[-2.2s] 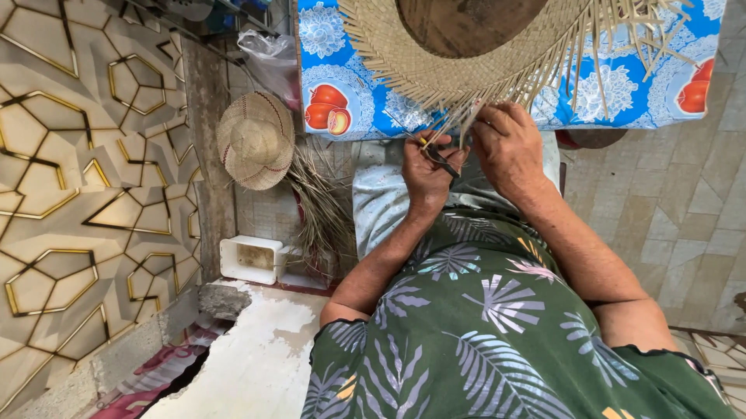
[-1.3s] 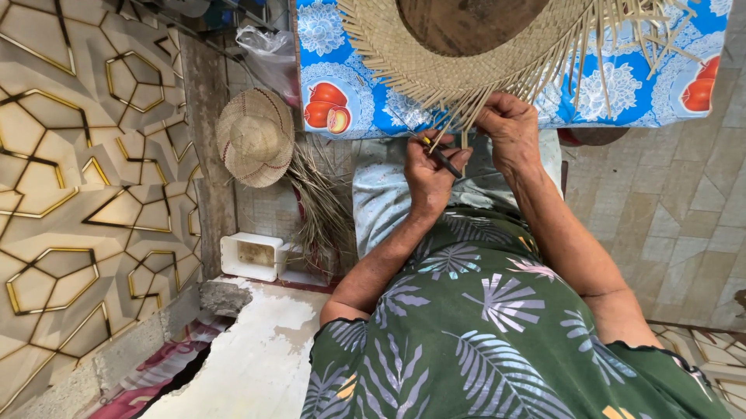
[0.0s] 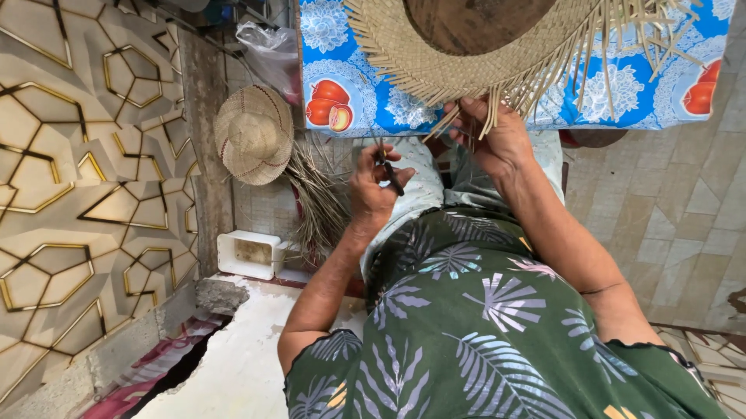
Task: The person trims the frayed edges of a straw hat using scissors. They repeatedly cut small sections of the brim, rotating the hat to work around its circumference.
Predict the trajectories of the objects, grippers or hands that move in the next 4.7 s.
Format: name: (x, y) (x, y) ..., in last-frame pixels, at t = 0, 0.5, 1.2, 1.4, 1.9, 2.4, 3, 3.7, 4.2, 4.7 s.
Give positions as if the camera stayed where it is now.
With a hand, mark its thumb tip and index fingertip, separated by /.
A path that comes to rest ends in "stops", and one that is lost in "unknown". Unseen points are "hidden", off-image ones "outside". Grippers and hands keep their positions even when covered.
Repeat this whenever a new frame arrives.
black-handled scissors: (386, 166) (392, 130) (395, 127) (393, 126) (397, 135) (397, 136) (394, 136) (417, 115) (406, 118) (408, 120)
left hand: (412, 172)/(386, 148) (407, 163)/(390, 129) (402, 164)/(394, 128) (400, 163)/(393, 127) (396, 173)/(393, 136) (396, 175)/(392, 141) (380, 176)/(366, 158) (394, 148)/(390, 135) (385, 149)/(380, 136) (388, 148)/(380, 136)
right hand: (457, 95)/(468, 105) (458, 100)/(464, 111) (464, 102)/(454, 107) (463, 109)/(457, 111) (459, 110)/(466, 113) (458, 111)/(463, 122) (462, 110)/(452, 116) stops

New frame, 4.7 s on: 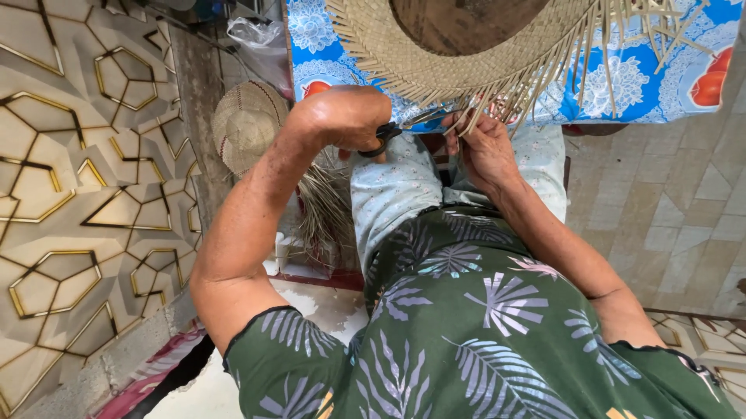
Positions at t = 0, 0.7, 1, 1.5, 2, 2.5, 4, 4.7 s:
black-handled scissors: (400, 126) (414, 123) (420, 121) (423, 120) (422, 120) (423, 122) (349, 162) (424, 137)
left hand: (380, 155)/(372, 143) (396, 161)/(372, 148) (405, 159)/(378, 148) (405, 151)/(385, 146) (398, 140)/(389, 145) (403, 147)/(395, 145) (369, 184)/(364, 157) (452, 130)/(416, 107)
right hand: (458, 115)/(446, 121) (456, 119)/(452, 127) (459, 117)/(453, 126) (455, 118)/(447, 128) (455, 121)/(448, 128) (456, 118)/(452, 126) outside (496, 118)/(491, 98)

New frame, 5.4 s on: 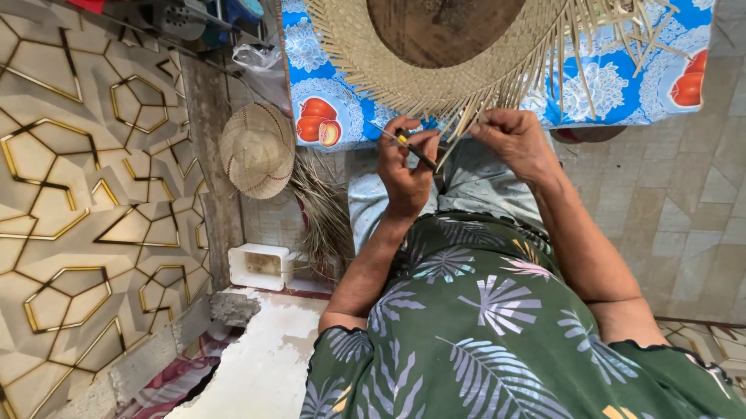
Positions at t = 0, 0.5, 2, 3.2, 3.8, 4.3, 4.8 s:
black-handled scissors: (410, 147) (423, 130) (423, 117) (405, 123) (402, 126) (408, 119) (429, 119)
left hand: (432, 139)/(401, 118) (453, 130)/(422, 108) (443, 133)/(413, 110) (430, 142)/(403, 118) (427, 144)/(399, 119) (430, 127)/(399, 105) (458, 129)/(429, 104)
right hand: (472, 126)/(476, 130) (482, 164)/(481, 161) (506, 105)/(508, 109) (495, 118)/(487, 111) (476, 122)/(480, 114) (462, 119)/(467, 113) (464, 109)/(469, 115)

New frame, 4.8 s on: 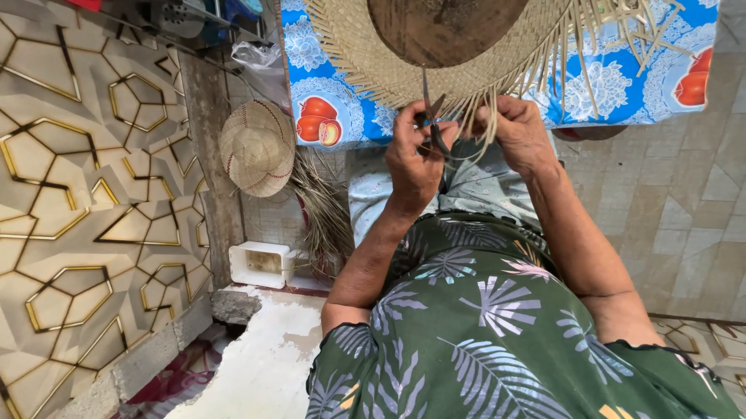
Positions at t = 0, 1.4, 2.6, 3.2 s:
black-handled scissors: (431, 119) (438, 139) (403, 160) (407, 151)
left hand: (460, 129)/(431, 104) (448, 144)/(427, 126) (403, 196)/(396, 177) (407, 183)/(389, 169)
right hand: (466, 108)/(471, 115) (455, 121)/(465, 119) (471, 111)/(458, 120) (471, 112)/(462, 127)

